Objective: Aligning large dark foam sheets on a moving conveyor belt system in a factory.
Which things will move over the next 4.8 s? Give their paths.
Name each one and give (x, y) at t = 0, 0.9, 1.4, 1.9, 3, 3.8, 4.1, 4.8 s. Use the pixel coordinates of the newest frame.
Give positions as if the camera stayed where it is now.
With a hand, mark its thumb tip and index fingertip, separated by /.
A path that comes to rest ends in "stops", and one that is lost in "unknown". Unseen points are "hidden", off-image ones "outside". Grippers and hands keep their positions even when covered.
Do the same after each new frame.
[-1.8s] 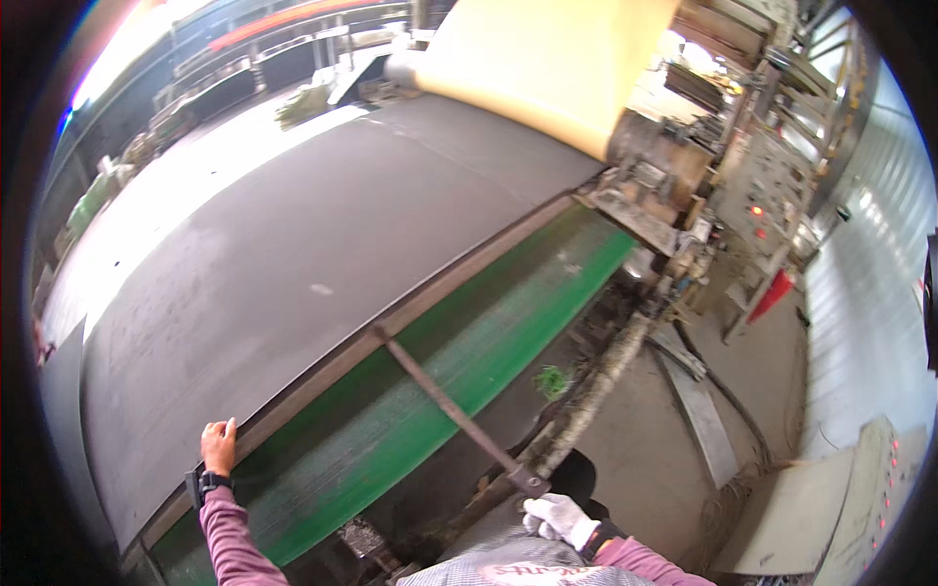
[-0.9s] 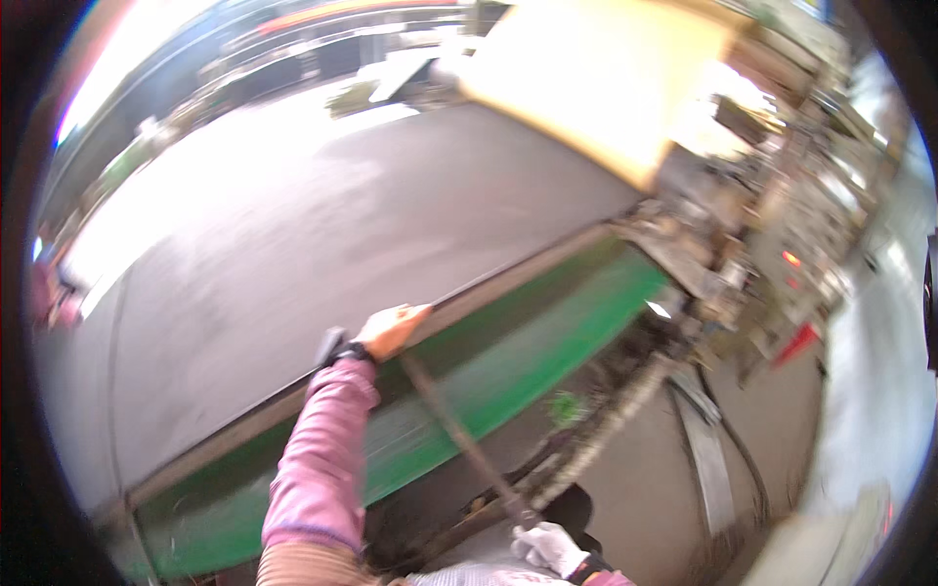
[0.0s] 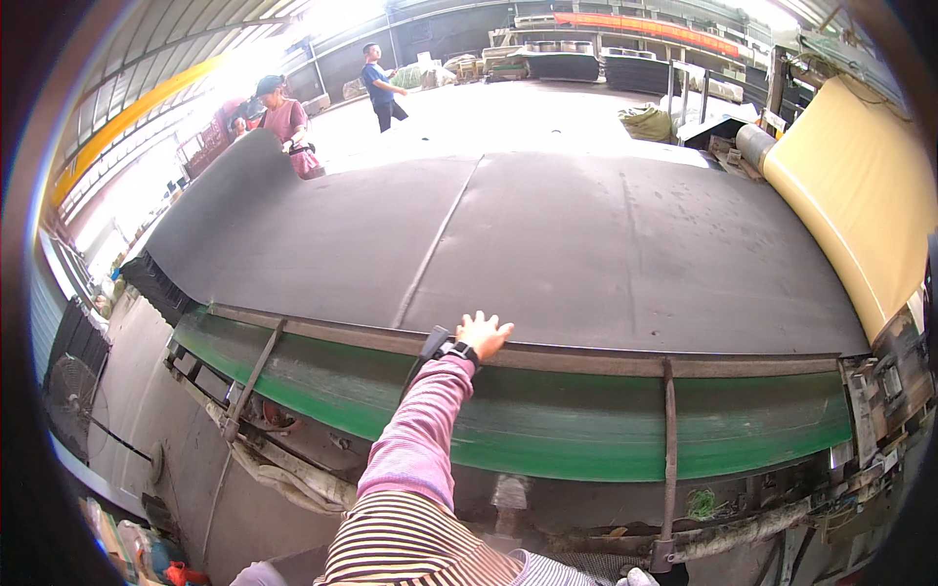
large dark foam sheet: (300, 242) (427, 231) (560, 254) (567, 244) (636, 257) (652, 260) (681, 263) (714, 270)
large dark foam sheet: hidden hidden hidden hidden (374, 202) (374, 202) (374, 202) (452, 240)
left hand: (509, 333)/(496, 322) (470, 326)/(442, 307) (595, 333)/(572, 324) (444, 314)/(427, 323) (658, 346)/(659, 338) (527, 342)/(542, 329) (508, 343)/(523, 333) (444, 324)/(417, 313)

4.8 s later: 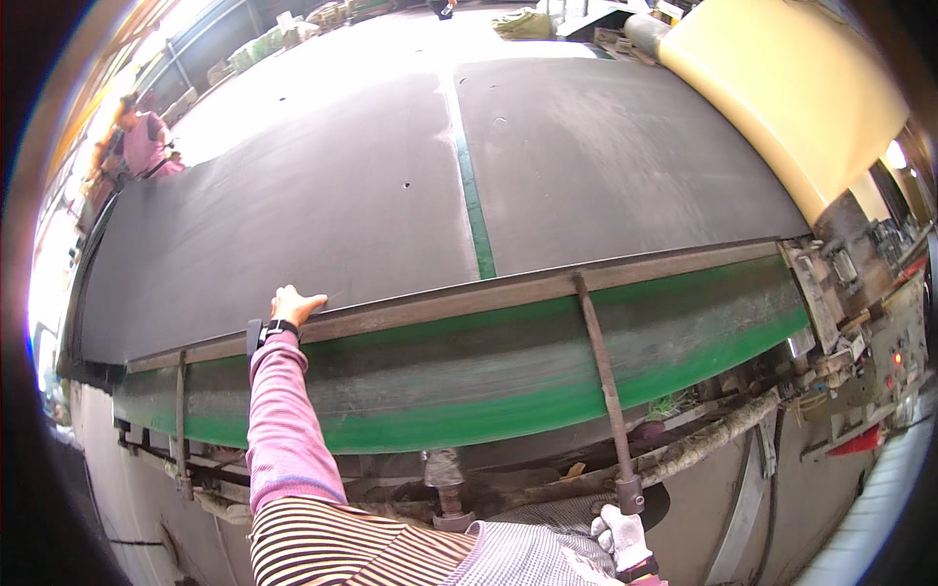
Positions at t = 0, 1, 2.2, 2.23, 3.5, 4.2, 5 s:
large dark foam sheet: (278, 212) (457, 163) (733, 168) (718, 168) (689, 174) stops
large dark foam sheet: hidden hidden (212, 178) (212, 178) (279, 206) (336, 217) (469, 173)
left hand: (324, 296)/(296, 293) (353, 288)/(342, 300) (602, 248)/(610, 233) (574, 248)/(586, 233) (418, 275)/(397, 264) (484, 253)/(464, 227) (340, 274)/(339, 266)

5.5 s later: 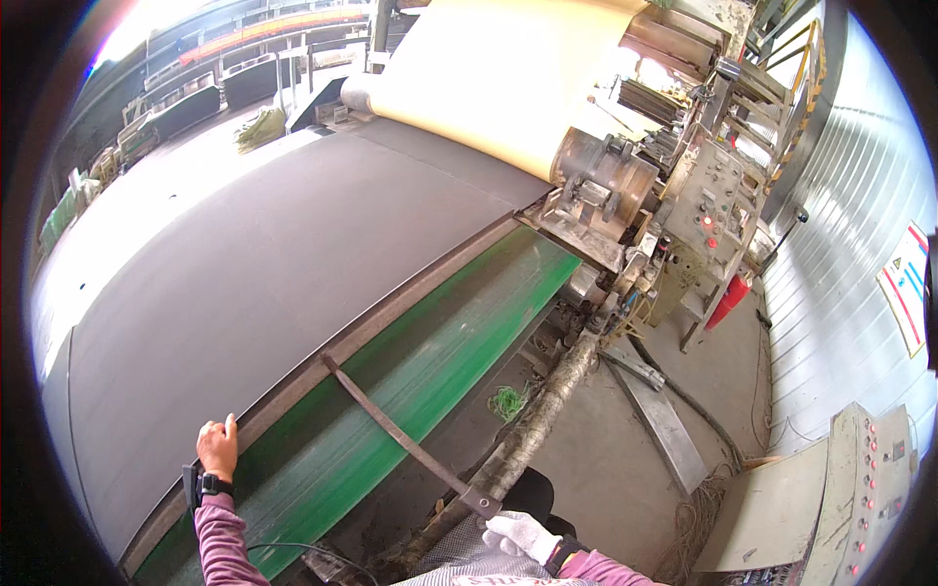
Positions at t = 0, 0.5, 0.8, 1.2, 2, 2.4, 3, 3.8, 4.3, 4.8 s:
large dark foam sheet: (256, 286) (278, 260) (325, 232) (330, 241) (288, 258) (288, 258) (288, 258) (288, 258) (288, 258) hidden
large dark foam sheet: hidden hidden hidden hidden (95, 415) (83, 432) (155, 365) (237, 295) (279, 268) (205, 331)
left hand: (229, 418)/(225, 437) (324, 345)/(309, 350) (216, 420)/(207, 395) (243, 392)/(249, 369) (270, 393)/(252, 390) (324, 358)/(320, 344) (207, 428)/(182, 426) (192, 460)/(190, 451) (288, 370)/(269, 389) (297, 375)/(288, 367)

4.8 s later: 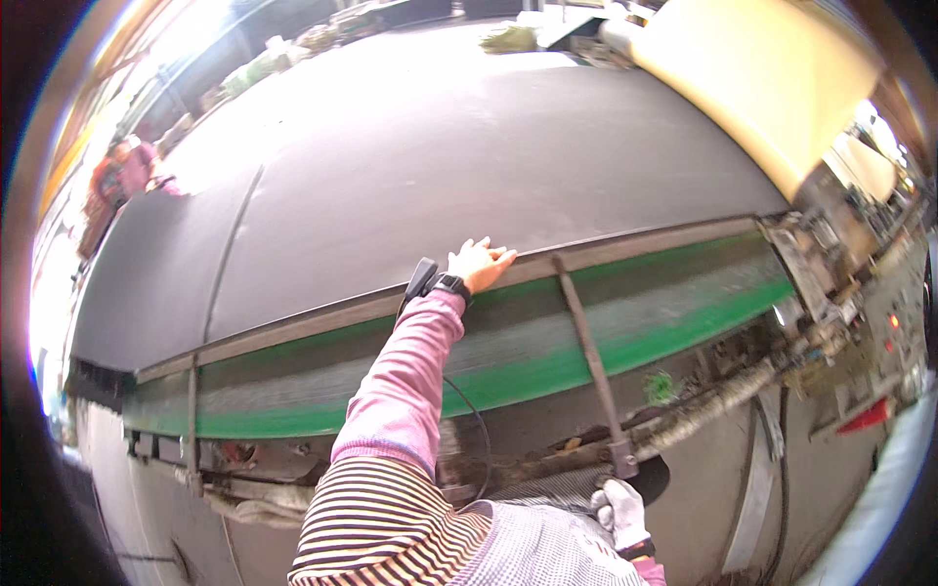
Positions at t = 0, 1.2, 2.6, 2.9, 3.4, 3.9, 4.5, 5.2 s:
large dark foam sheet: (476, 176) (764, 149) (764, 149) (764, 149) (764, 149) hidden hidden hidden
large dark foam sheet: (154, 278) (311, 195) (493, 157) (509, 158) (598, 146) (609, 145) (569, 154) (707, 137)
large dark foam sheet: hidden hidden hidden hidden hidden hidden (231, 227) (330, 187)
left hand: (512, 263)/(503, 253) (445, 270)/(429, 260) (350, 266)/(340, 279) (365, 288)/(357, 291) (503, 246)/(477, 259) (418, 238)/(429, 224) (427, 266)/(433, 253) (513, 257)/(498, 261)

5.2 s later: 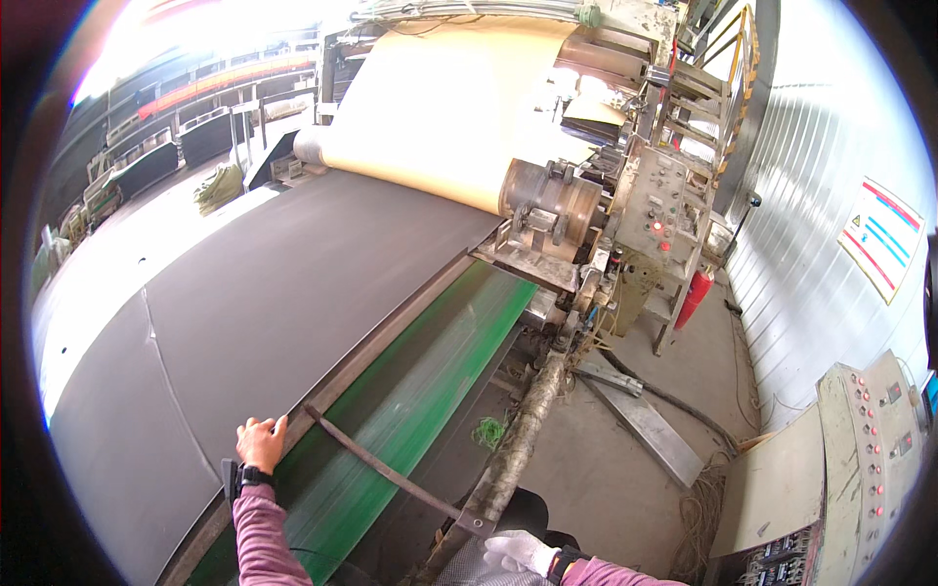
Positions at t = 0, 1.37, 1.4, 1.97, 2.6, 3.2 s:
large dark foam sheet: (120, 432) (202, 375) (201, 368) (243, 341) (249, 330) (264, 309)
left hand: (281, 422)/(274, 430) (212, 467)/(208, 478) (203, 472)/(202, 487) (232, 460)/(224, 479) (195, 503)/(189, 478) (233, 461)/(230, 453)

